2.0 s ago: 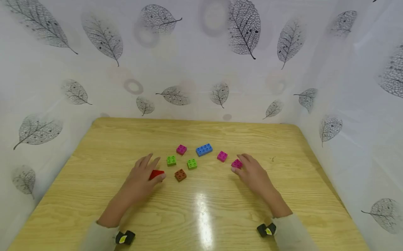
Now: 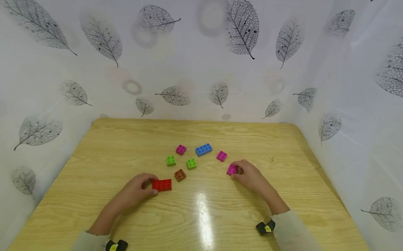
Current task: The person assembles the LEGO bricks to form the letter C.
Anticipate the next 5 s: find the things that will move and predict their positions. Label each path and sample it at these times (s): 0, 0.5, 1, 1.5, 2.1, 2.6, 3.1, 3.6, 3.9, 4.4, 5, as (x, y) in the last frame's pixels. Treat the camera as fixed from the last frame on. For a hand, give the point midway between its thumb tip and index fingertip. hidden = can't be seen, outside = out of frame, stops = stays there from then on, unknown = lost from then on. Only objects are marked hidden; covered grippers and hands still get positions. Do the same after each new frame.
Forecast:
long red brick: (162, 185) (173, 189) (181, 190) (187, 189) (190, 189) (193, 189) stops
square pink brick: (232, 169) (226, 176) (219, 180) (208, 184) (203, 186) stops
left hand: (158, 186) (169, 190) (177, 190) (182, 190) (186, 189) stops
right hand: (231, 171) (224, 177) (217, 181) (207, 185) (201, 187) stops

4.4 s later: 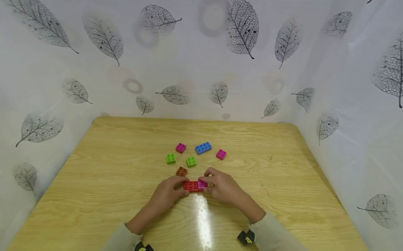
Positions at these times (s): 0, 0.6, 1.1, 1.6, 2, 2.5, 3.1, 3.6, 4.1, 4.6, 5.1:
square brown brick: (181, 172) (181, 172) (181, 172) (182, 172) (183, 173) (182, 174) (184, 179) stops
left hand: (189, 187) (189, 187) (186, 182) (181, 172) (183, 172) (182, 173) (185, 179) (188, 180) (189, 181) (188, 180) (189, 174)

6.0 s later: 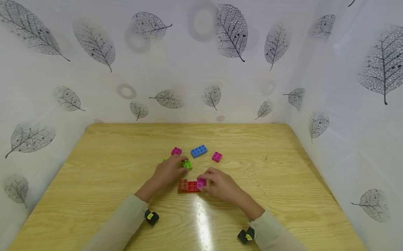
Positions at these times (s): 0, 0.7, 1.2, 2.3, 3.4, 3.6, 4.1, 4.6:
square green brick: (187, 165) (187, 166) (181, 168) (182, 182) stops
left hand: (188, 165) (187, 166) (182, 169) (182, 181) (183, 180) (179, 174) (167, 161) (168, 162)

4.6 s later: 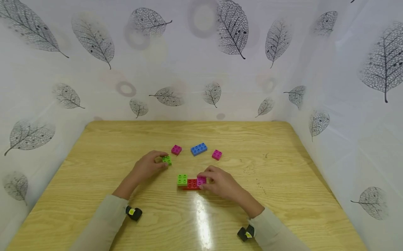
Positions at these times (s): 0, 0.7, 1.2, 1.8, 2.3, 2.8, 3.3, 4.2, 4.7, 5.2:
square green brick: (167, 160) (167, 162) (170, 166) (179, 173) (181, 176) stops
left hand: (168, 160) (168, 162) (171, 166) (180, 174) (183, 177) (183, 178) (183, 178) (170, 152) (175, 148) (176, 150)

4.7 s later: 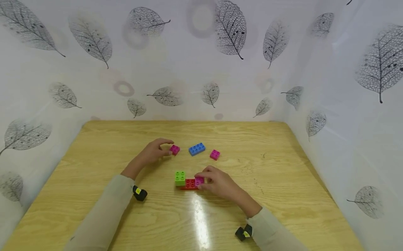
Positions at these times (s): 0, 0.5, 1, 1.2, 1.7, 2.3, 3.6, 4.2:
square pink brick: (175, 150) (175, 150) (175, 151) (175, 151) (175, 152) (176, 158) (179, 173) (180, 173)
left hand: (173, 148) (174, 150) (176, 151) (177, 152) (176, 152) (177, 158) (181, 175) (182, 175)

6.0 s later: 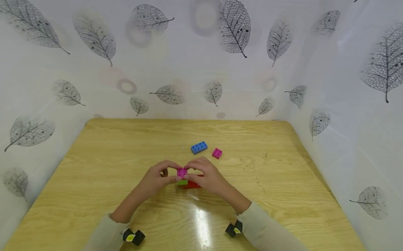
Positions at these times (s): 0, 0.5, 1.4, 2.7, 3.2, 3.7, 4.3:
right hand: (183, 174) (184, 174) (187, 168) (200, 148) stops

